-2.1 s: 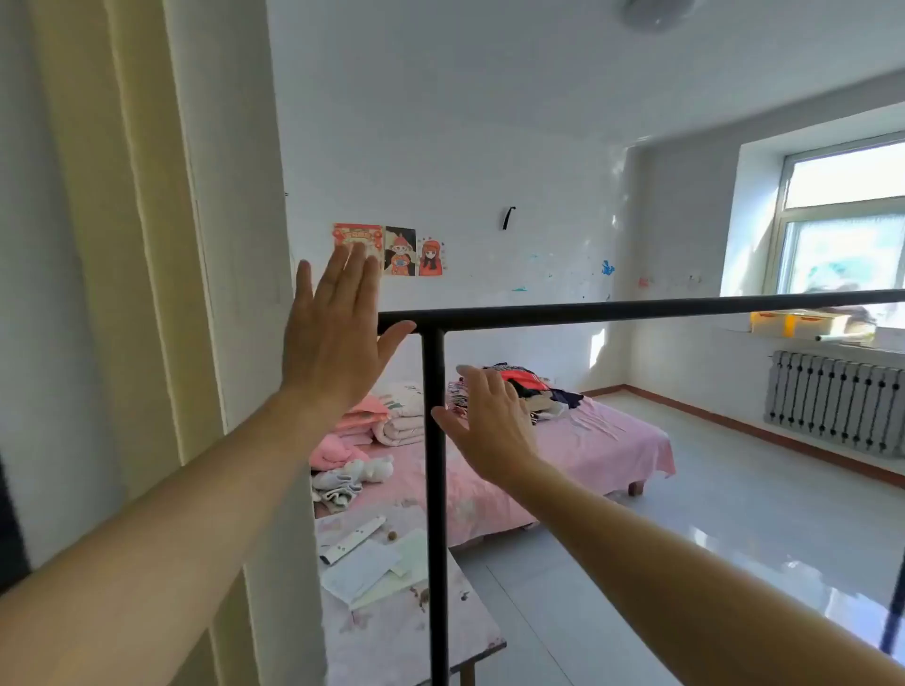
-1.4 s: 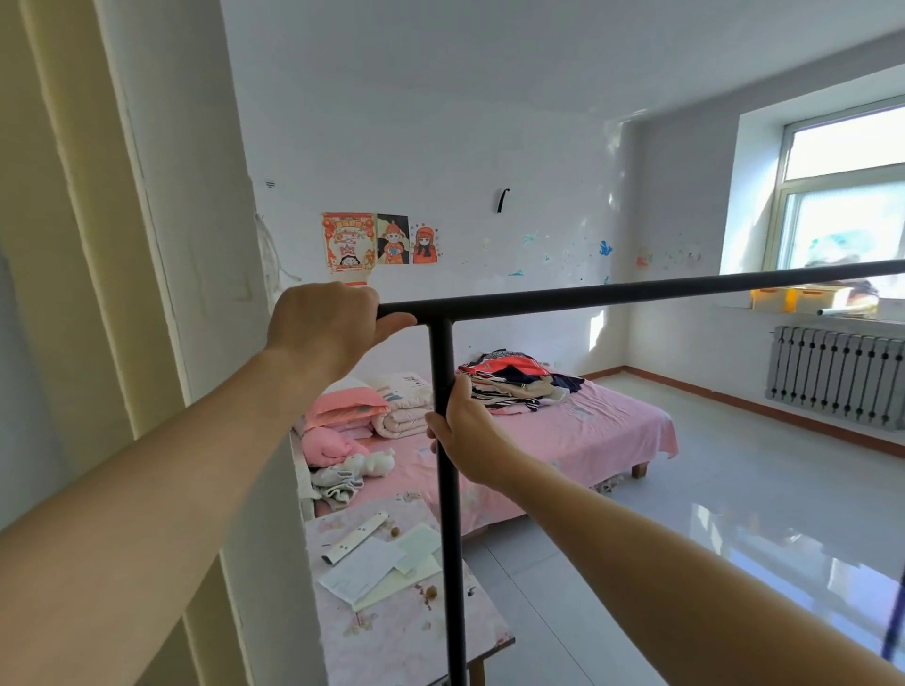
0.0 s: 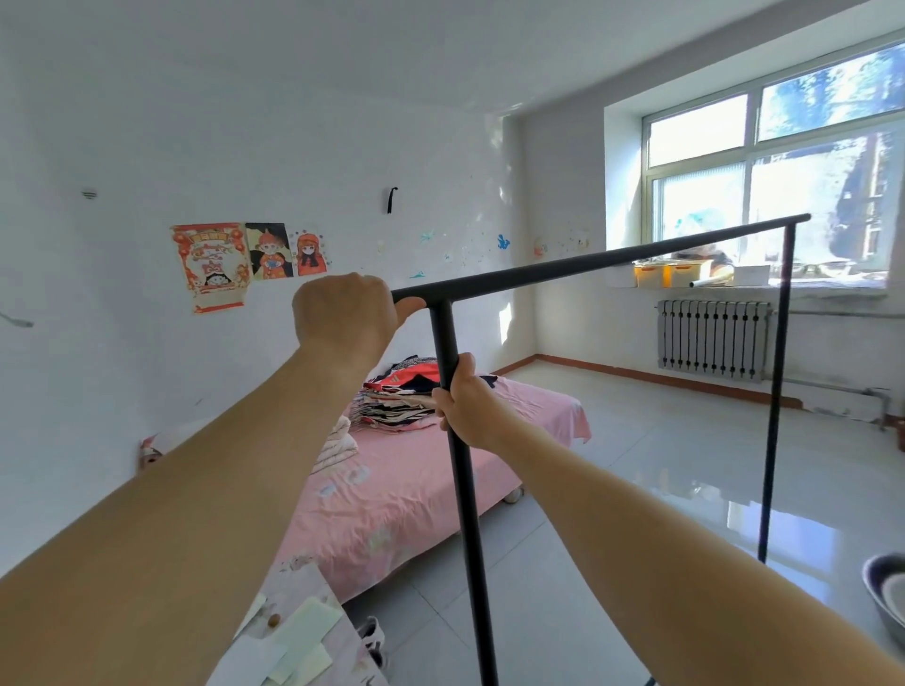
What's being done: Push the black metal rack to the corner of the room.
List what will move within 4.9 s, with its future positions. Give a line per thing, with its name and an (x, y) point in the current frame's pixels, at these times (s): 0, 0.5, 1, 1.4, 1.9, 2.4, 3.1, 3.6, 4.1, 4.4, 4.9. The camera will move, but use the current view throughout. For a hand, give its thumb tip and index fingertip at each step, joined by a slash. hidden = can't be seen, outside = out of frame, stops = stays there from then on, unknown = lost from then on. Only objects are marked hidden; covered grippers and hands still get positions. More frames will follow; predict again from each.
black metal clothes rack: (651, 250) (701, 235) (710, 229) (722, 225) (746, 220) (745, 219) (735, 220) (721, 220) (694, 224) (676, 227) (648, 230)
right hand: (439, 381)/(445, 368) (550, 339)/(548, 336) (600, 306)/(602, 301) (630, 289)/(634, 289) (653, 278)/(657, 274) (659, 268)/(663, 266) (667, 258)/(667, 257) (669, 253)/(670, 251) (648, 251)/(648, 250) (633, 251)/(634, 251) (609, 252)/(610, 251)

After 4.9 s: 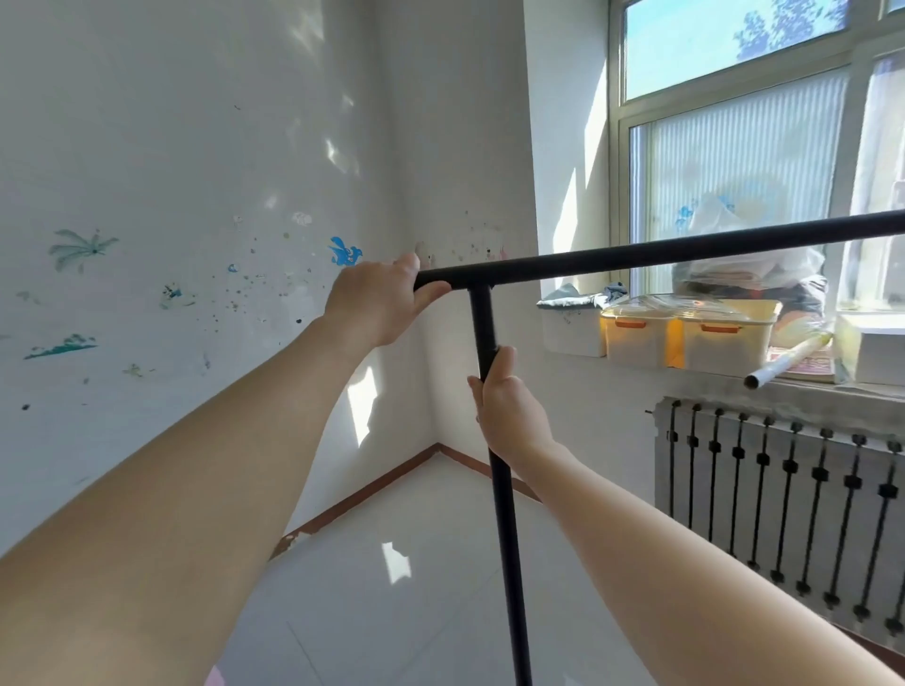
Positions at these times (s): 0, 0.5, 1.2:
black metal clothes rack: (679, 249) (515, 255) (434, 259)
left hand: (442, 277)/(403, 280) (382, 269)/(357, 273) (338, 268)/(320, 271)
right hand: (475, 372)/(489, 363) (404, 343)/(422, 328) (357, 319)/(367, 312)

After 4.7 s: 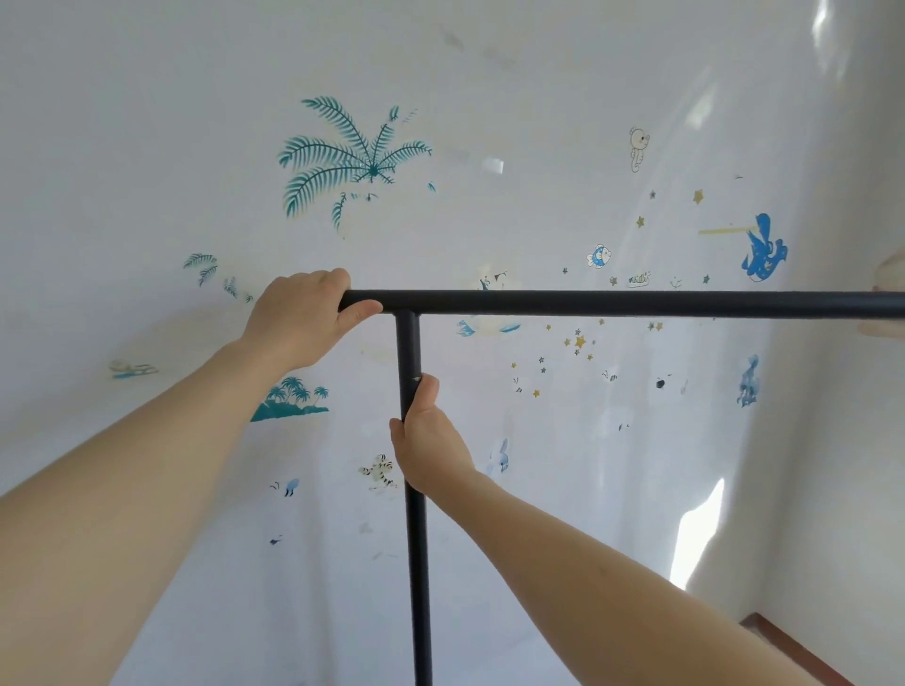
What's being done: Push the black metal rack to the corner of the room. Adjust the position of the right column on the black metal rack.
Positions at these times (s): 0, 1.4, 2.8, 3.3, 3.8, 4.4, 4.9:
black metal clothes rack: (643, 303) outside outside outside outside outside (853, 271)
left hand: (375, 300)/(332, 306) outside outside outside outside outside outside
right hand: (400, 418)/(419, 384) outside outside outside outside outside outside

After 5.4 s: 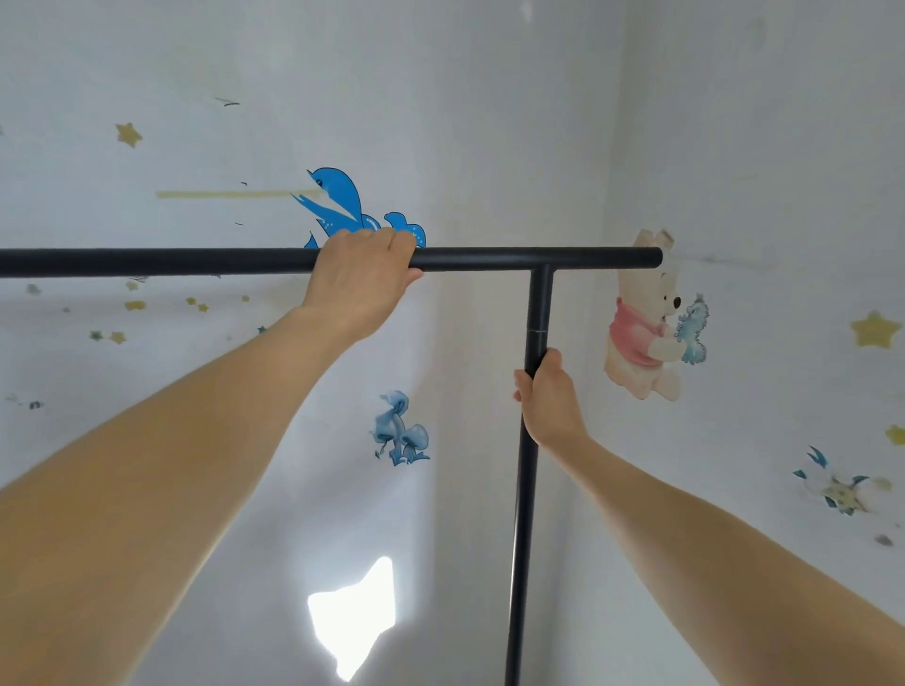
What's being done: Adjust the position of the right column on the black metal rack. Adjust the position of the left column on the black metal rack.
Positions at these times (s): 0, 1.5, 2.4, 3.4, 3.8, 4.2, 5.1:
black metal clothes rack: (262, 260) (300, 262) (176, 254) (176, 254) (176, 254) outside outside
left hand: (417, 263)/(393, 249) (462, 263)/(448, 251) (166, 408)/(187, 352) unknown
right hand: (523, 368)/(529, 368) (553, 361)/(560, 358) (316, 457)/(265, 434) outside outside outside outside

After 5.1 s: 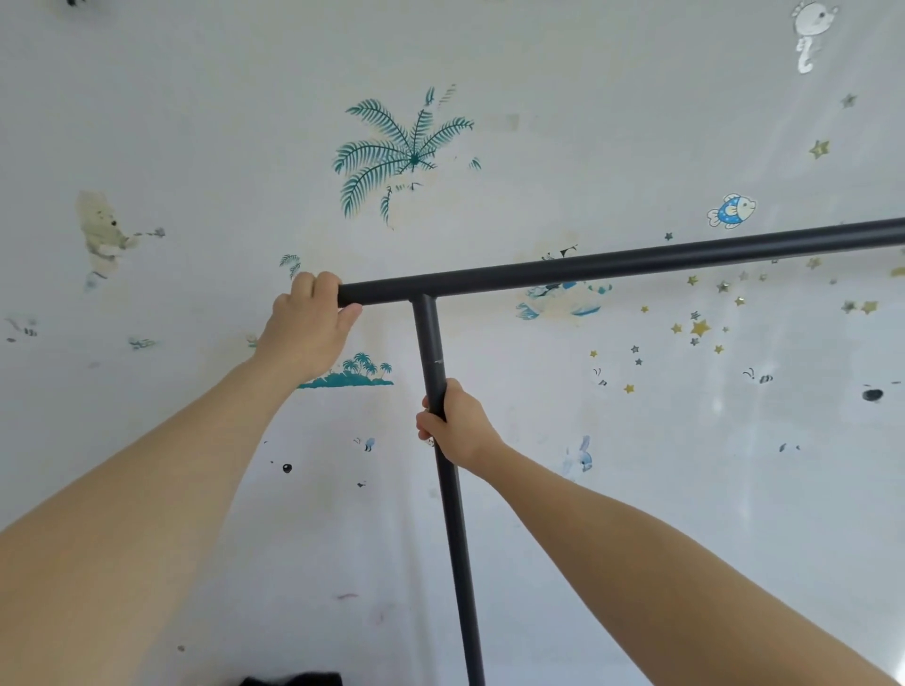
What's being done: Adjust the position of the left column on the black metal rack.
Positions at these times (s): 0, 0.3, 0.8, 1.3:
black metal clothes rack: (651, 260) (647, 260) (663, 263) (687, 259)
left hand: (352, 301)/(330, 291) (349, 307)/(326, 288) (338, 329)/(322, 291) (345, 335)/(322, 291)
right hand: (424, 412)/(429, 406) (422, 414)/(426, 408) (423, 430)/(424, 413) (450, 406)/(451, 370)

